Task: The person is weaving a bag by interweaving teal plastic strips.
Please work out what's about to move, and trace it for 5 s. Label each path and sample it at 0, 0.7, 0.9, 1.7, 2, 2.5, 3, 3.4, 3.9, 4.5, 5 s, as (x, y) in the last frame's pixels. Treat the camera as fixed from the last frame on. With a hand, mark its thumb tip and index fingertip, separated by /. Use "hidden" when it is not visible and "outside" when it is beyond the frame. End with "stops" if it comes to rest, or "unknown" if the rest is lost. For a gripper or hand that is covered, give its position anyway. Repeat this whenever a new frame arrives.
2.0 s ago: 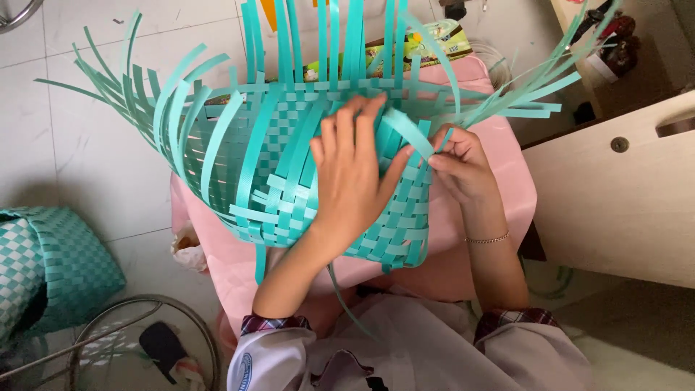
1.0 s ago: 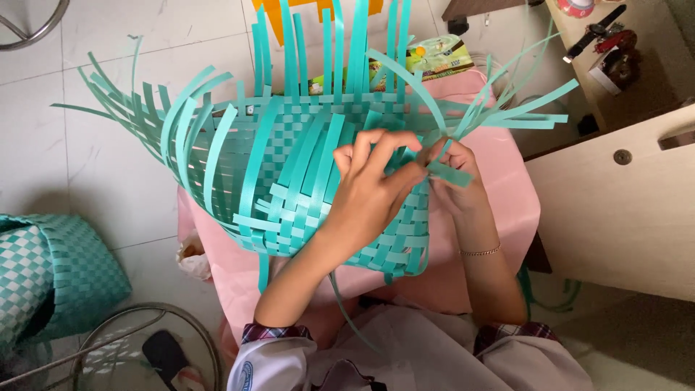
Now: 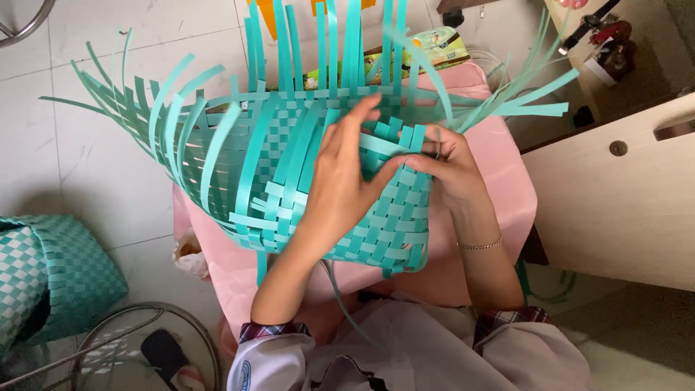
left hand: (402, 155)/(381, 101) (382, 157)/(395, 124) (392, 161)/(397, 141) (395, 161)/(401, 112) (396, 165)/(399, 131) (388, 160)/(392, 143) (380, 166)/(382, 151) (382, 166)/(376, 140) (386, 170)/(384, 121) (382, 163)/(388, 119) (373, 147)/(379, 131)
right hand: (405, 163)/(406, 139) (408, 166)/(431, 167) (409, 167)/(431, 167) (409, 163)/(423, 161) (408, 161)/(416, 158) (406, 154)/(418, 157) (406, 154)/(420, 162) (408, 156)/(424, 161) (401, 163)/(416, 158) (409, 165)/(413, 153) (417, 155)/(431, 126)

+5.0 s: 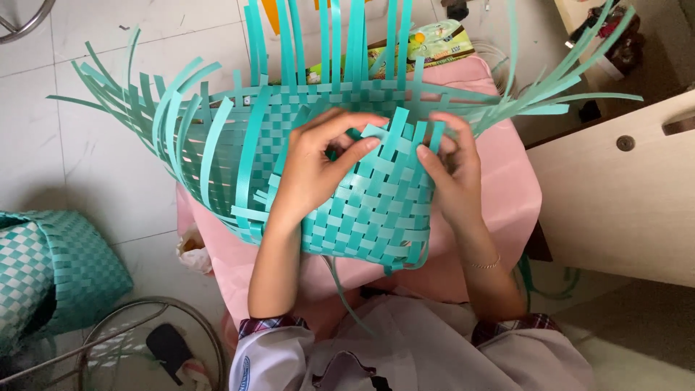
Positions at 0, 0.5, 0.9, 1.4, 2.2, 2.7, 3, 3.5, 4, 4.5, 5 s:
left hand: (376, 141)/(382, 124) (365, 153)/(367, 147) (359, 155)/(359, 148) (347, 145)/(356, 142) (340, 166)/(347, 122) (345, 160)/(345, 117) (345, 160)/(348, 119) (348, 159)/(357, 129) (352, 168)/(360, 131) (353, 174)/(357, 107) (356, 175)/(362, 122)
right hand: (421, 148)/(436, 119) (372, 220)/(406, 151) (365, 213)/(411, 149) (369, 201)/(417, 148) (358, 160)/(361, 151) (362, 149)/(364, 145) (361, 145)/(364, 128) (379, 138)/(371, 131) (371, 153)/(369, 145) (367, 174)/(372, 163) (372, 170)/(378, 164)

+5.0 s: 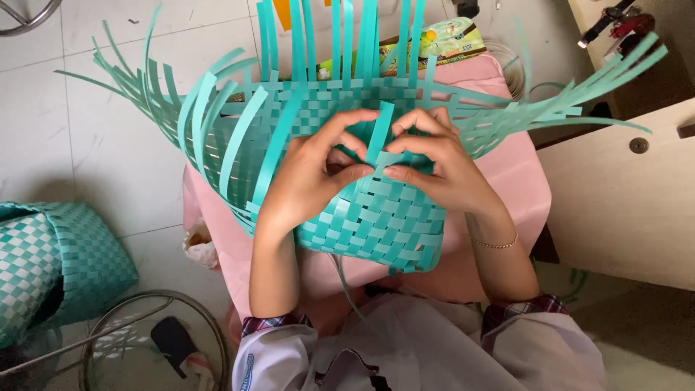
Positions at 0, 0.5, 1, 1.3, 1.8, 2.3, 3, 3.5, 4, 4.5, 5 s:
left hand: (368, 173)/(377, 120) (375, 165)/(382, 147) (378, 163)/(384, 152) (378, 167)/(386, 147) (382, 176)/(397, 143) (391, 164)/(399, 144) (384, 156)/(399, 154) (374, 171)/(394, 144) (378, 157)/(398, 148) (393, 167)/(383, 164) (388, 149)/(382, 146)
right hand: (385, 168)/(391, 162) (395, 147)/(398, 156) (394, 147)/(404, 152) (388, 169)/(401, 157) (384, 179)/(404, 170) (396, 170)/(412, 160) (407, 140)/(402, 125) (410, 129)/(411, 131) (415, 130)/(426, 147) (412, 134)/(419, 149) (405, 136)/(413, 150)

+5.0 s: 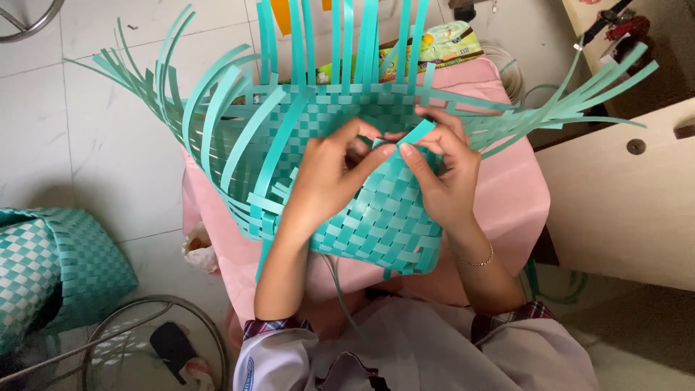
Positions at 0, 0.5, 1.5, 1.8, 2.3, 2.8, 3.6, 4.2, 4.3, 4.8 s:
left hand: (387, 152)/(381, 149) (391, 170)/(386, 144) (377, 192)/(385, 137) (372, 183)/(383, 145) (350, 159)/(364, 134) (353, 157)/(351, 152) (388, 181)/(393, 135) (387, 179)/(390, 136) (385, 178)/(387, 135) (382, 177)/(382, 121)
right hand: (404, 139)/(412, 153) (411, 131)/(421, 147) (423, 134)/(433, 149) (418, 135)/(421, 140) (374, 151)/(385, 97) (385, 161)/(387, 106) (424, 151)/(438, 102) (410, 169)/(420, 109) (397, 163)/(409, 112) (387, 185)/(397, 154)

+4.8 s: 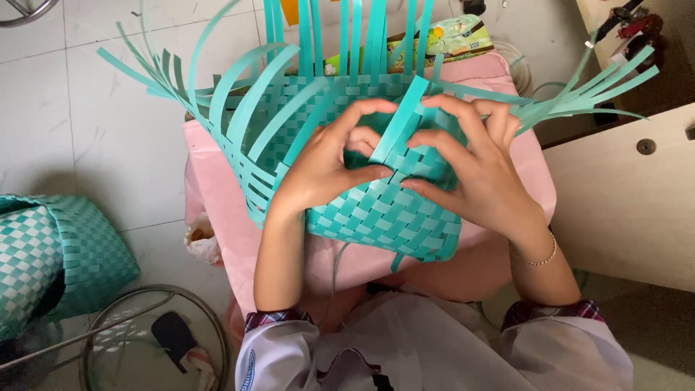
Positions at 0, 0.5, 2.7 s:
left hand: (393, 172)/(396, 114) (394, 173)/(381, 157) unknown
right hand: (399, 180)/(411, 149) (399, 180)/(420, 150) (469, 123)/(457, 101)

